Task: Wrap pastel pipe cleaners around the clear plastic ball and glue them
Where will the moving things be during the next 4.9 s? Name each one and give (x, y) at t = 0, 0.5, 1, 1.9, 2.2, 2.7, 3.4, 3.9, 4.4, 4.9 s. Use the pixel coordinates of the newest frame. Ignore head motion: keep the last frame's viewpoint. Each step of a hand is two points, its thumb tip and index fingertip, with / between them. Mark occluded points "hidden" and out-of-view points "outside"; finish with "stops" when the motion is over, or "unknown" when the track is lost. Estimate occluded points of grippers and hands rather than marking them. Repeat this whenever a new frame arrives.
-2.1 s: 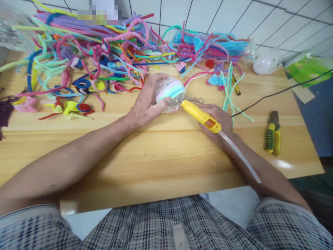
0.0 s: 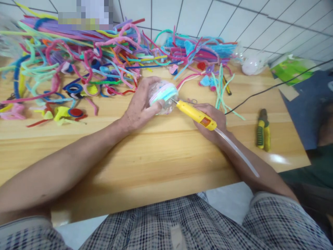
yellow hot glue gun: (197, 115) (229, 99) (256, 86) stops

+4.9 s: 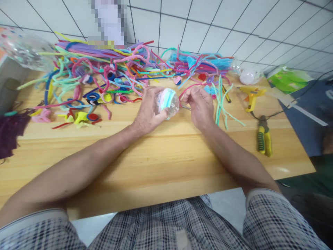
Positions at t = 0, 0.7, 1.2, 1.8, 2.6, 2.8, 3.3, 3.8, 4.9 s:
left hand: (171, 112)/(166, 90) (170, 112)/(165, 91) (167, 109)/(165, 91) (166, 110)/(165, 91) (166, 111)/(167, 92) (166, 109)/(166, 91) stops
right hand: (193, 85)/(185, 94) (163, 118)/(170, 93) (163, 118)/(169, 93) (164, 116)/(168, 94) (162, 114)/(164, 95) (163, 114)/(166, 94) (165, 112)/(167, 94) (166, 107)/(166, 90) (195, 103)/(195, 104)

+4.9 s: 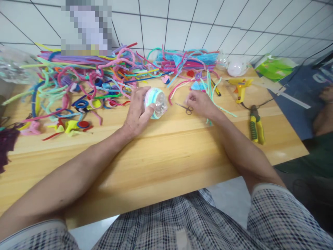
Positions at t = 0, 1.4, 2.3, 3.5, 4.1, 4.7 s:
small metal scissors: (185, 108) (162, 112) stops
left hand: (154, 108)/(152, 89) (155, 109)/(153, 89) (154, 109)/(152, 89) (157, 113)/(153, 90) stops
right hand: (186, 100)/(186, 101) (156, 110)/(164, 115) (153, 110)/(163, 116) (158, 109)/(164, 115) stops

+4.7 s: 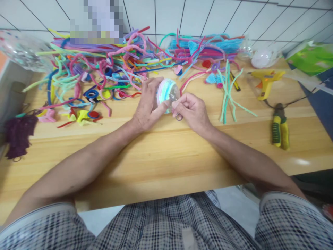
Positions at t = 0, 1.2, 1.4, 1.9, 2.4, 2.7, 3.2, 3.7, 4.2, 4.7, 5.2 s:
small metal scissors: (175, 106) (176, 106) (175, 106) (175, 107) (193, 97) (193, 101) stops
left hand: (168, 108)/(164, 81) (168, 108)/(165, 81) (168, 108)/(165, 80) (168, 108)/(165, 81) (174, 111)/(166, 81) (175, 110)/(168, 81) (168, 105)/(167, 79) (166, 101)/(167, 81) (171, 108)/(167, 81) stops
right hand: (169, 102)/(176, 108) (171, 103)/(175, 109) (170, 104)/(176, 110) (169, 105)/(175, 111) (188, 92)/(192, 96) (181, 99)/(184, 91) (167, 117)/(171, 83) (173, 96)/(171, 85) (172, 101)/(171, 84) (171, 104)/(171, 84) (172, 104)/(171, 85)

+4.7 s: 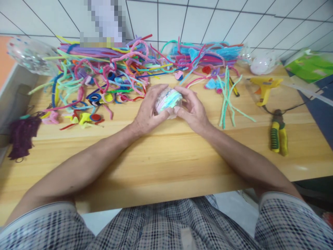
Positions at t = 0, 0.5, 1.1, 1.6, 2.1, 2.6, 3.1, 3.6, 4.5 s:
yellow hot glue gun: (266, 86) (266, 86) (266, 86) (266, 86) (266, 86) (266, 86) (266, 86) (263, 70) (196, 115)
right hand: (172, 109)/(172, 90) (172, 109)/(172, 90) (172, 109)/(172, 90) (173, 108)/(172, 90) (173, 107)/(172, 91) (188, 90)/(190, 83) unknown

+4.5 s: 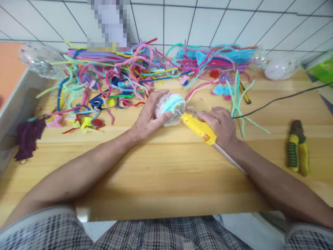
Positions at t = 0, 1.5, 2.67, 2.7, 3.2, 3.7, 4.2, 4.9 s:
yellow hot glue gun: (199, 128) (208, 120) (210, 120) stops
right hand: (198, 126)/(194, 113) (201, 127)/(201, 122) (203, 128)/(204, 126) stops

